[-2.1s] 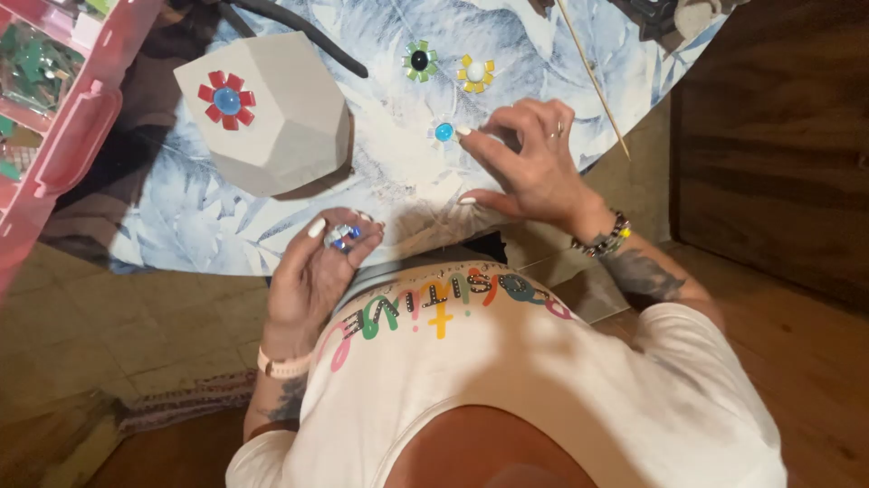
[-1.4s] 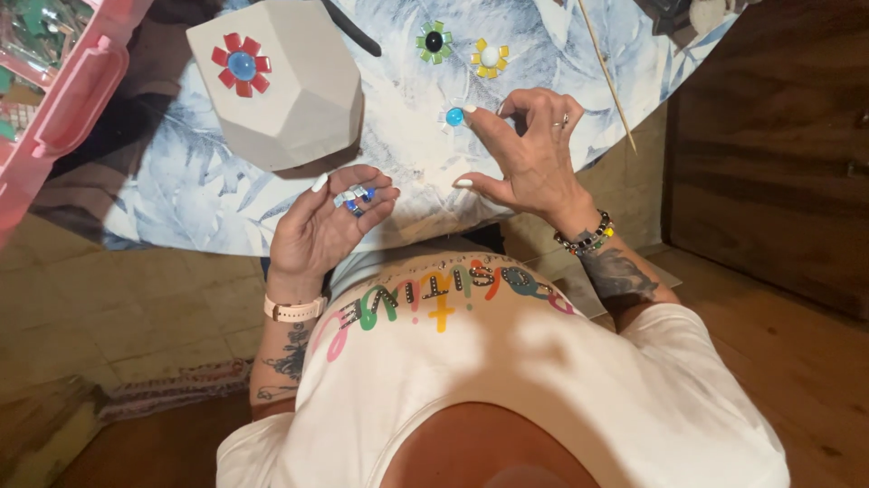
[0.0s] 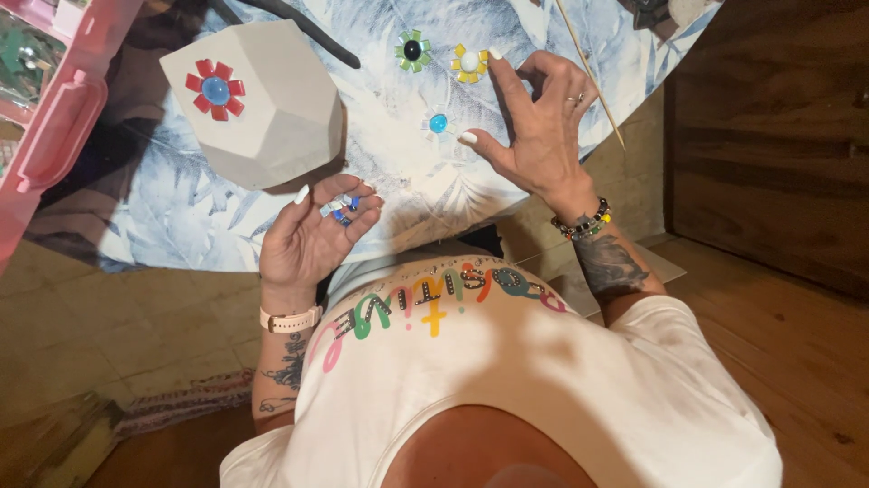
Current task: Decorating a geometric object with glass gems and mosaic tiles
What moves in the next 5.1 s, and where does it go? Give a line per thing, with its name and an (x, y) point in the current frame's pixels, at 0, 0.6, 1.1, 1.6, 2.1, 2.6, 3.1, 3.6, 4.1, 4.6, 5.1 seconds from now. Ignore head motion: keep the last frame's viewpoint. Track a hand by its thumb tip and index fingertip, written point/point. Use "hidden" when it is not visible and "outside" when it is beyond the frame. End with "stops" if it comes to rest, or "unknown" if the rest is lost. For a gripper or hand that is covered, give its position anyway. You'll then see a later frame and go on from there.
handful of blue and silver mosaic tiles: (341, 209) (339, 207) (340, 206) (331, 222) (181, 252) (183, 226) (193, 219) (205, 214) (198, 211) stops
left hand: (306, 197)/(354, 182) (305, 197)/(353, 181) (303, 194)/(352, 179) (322, 214)/(357, 206) (152, 242)/(201, 237) (157, 210)/(203, 206) (170, 205)/(212, 197) (172, 201)/(228, 191) (163, 200)/(218, 188) stops
right hand: (461, 135)/(492, 61) (461, 148)/(482, 83) (459, 148)/(465, 80) (449, 76)/(450, 17) outside outside outside outside outside outside outside

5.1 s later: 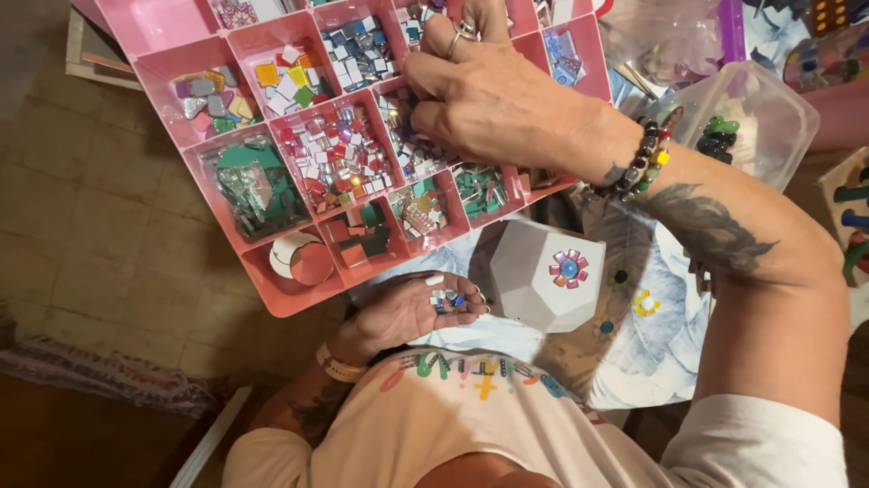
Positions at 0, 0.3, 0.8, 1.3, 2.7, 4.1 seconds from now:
handful of blue and silver mosaic tiles: (448, 300) (448, 301) (470, 350) (500, 357) (550, 389) (584, 377)
left hand: (437, 278)/(470, 292) (441, 279)/(470, 291) (464, 330)/(491, 351) (495, 340)/(518, 353) (548, 373)/(566, 385) (586, 366)/(597, 381)
right hand: (410, 98)/(451, 111) (526, 125)/(514, 104) (697, 313)/(705, 320) (731, 311)/(729, 306) (726, 323)/(728, 322) (678, 301)/(676, 304)

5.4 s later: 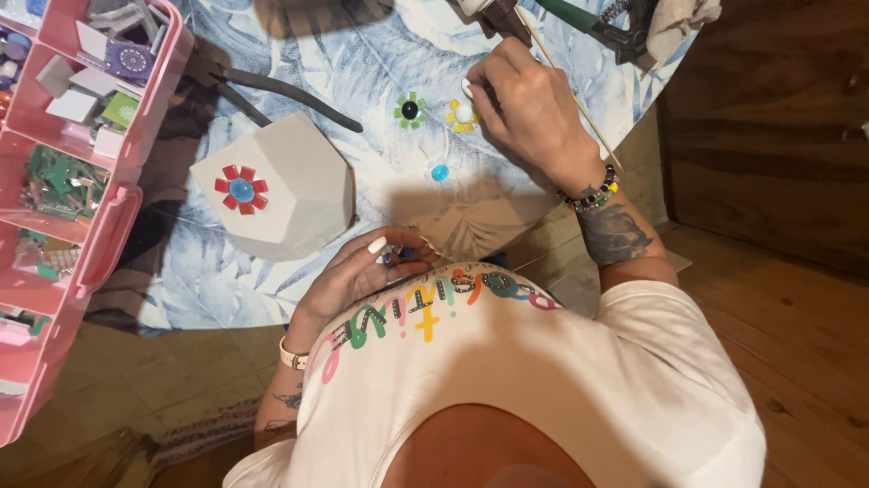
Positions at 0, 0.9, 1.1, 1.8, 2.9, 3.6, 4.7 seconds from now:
handful of blue and silver mosaic tiles: (394, 253) (395, 253) (395, 254) (393, 253) (393, 253) (395, 251) (379, 357)
left hand: (383, 248)/(421, 244) (381, 247)/(421, 243) (381, 248)/(420, 243) (383, 245)/(421, 246) (381, 244)/(420, 243) (381, 244)/(421, 240) (370, 335)/(406, 342)
right hand: (476, 85)/(481, 80) (477, 79)/(479, 73) (477, 83)/(475, 76) (480, 75)/(468, 70) (489, 96)/(474, 87) (493, 101)/(476, 93) (481, 218)/(466, 219)

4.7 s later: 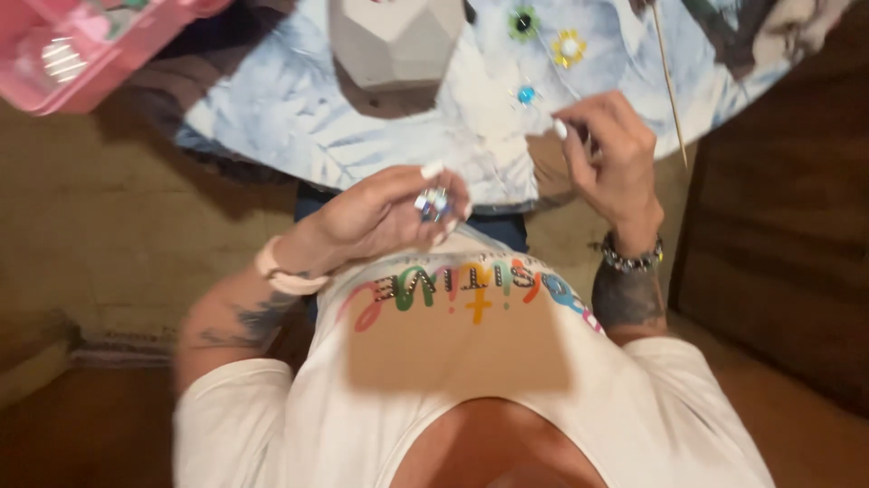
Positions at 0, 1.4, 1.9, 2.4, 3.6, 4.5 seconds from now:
clear plastic tub of glass gems: hidden outside outside outside outside (399, 29)
left hand: (436, 174)/(464, 201) outside outside outside outside (341, 200)/outside
right hand: (571, 121)/(556, 116) (611, 9)/outside outside outside outside outside

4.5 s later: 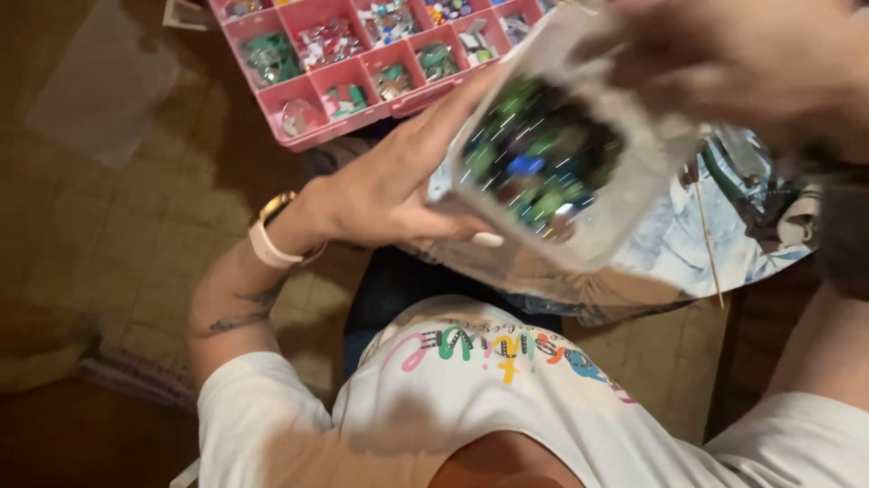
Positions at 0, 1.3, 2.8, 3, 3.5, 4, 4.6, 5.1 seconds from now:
clear plastic tub of glass gems: (563, 149) (455, 213) (449, 216) (453, 217) (447, 219) (440, 214) (440, 222) (438, 224)
left hand: (495, 238)/(503, 65) (448, 240)/(402, 179) (430, 238)/(403, 183) (433, 237)/(408, 185) (435, 242)/(398, 185) (407, 224)/(396, 191) (440, 249)/(394, 193) (445, 259)/(393, 191)
right hand: (628, 84)/(594, 62) (439, 246)/(422, 211) (438, 271)/(416, 244) (446, 276)/(420, 249) (437, 234)/(425, 187) (424, 273)/(404, 246) (450, 221)/(444, 221) (440, 213)/(434, 211)

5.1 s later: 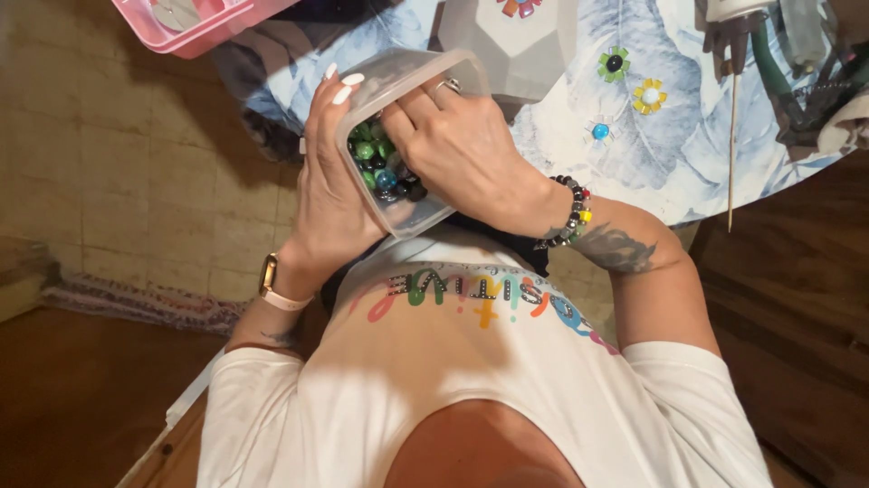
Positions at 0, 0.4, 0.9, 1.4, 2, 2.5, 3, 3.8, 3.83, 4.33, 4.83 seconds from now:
clear plastic tub of glass gems: (411, 141) (409, 132) (414, 134) (405, 134) (406, 132) (404, 124) (405, 125) (403, 127) (403, 131) (395, 133) (389, 132)
white glass gem: (650, 95) (650, 95) (650, 95) (650, 95) (650, 95) (650, 95) (650, 95) (651, 93) (652, 95) (603, 141) (659, 134)
pale bluish-white glass gem: hidden (403, 158) (407, 153) (573, 182) (669, 129) (676, 135) (683, 109) (667, 107) (670, 109) (618, 140) (669, 164)
left hand: (424, 188)/(343, 95) (426, 183)/(333, 83) (428, 182)/(340, 87) (422, 177)/(351, 88) (441, 177)/(374, 89) (443, 169)/(362, 78) (434, 167)/(364, 79) (428, 178)/(350, 83) (428, 179)/(347, 83) (420, 183)/(311, 83) (424, 178)/(324, 88)
right hand: (414, 121)/(405, 118) (423, 172)/(397, 141) (444, 163)/(404, 133) (593, 197)/(567, 169) (691, 148)/(686, 128) (679, 140)/(690, 124) (660, 100)/(674, 91) (650, 99)/(664, 96) (650, 102)/(663, 98) (613, 142)/(618, 125) (666, 165)/(676, 153)

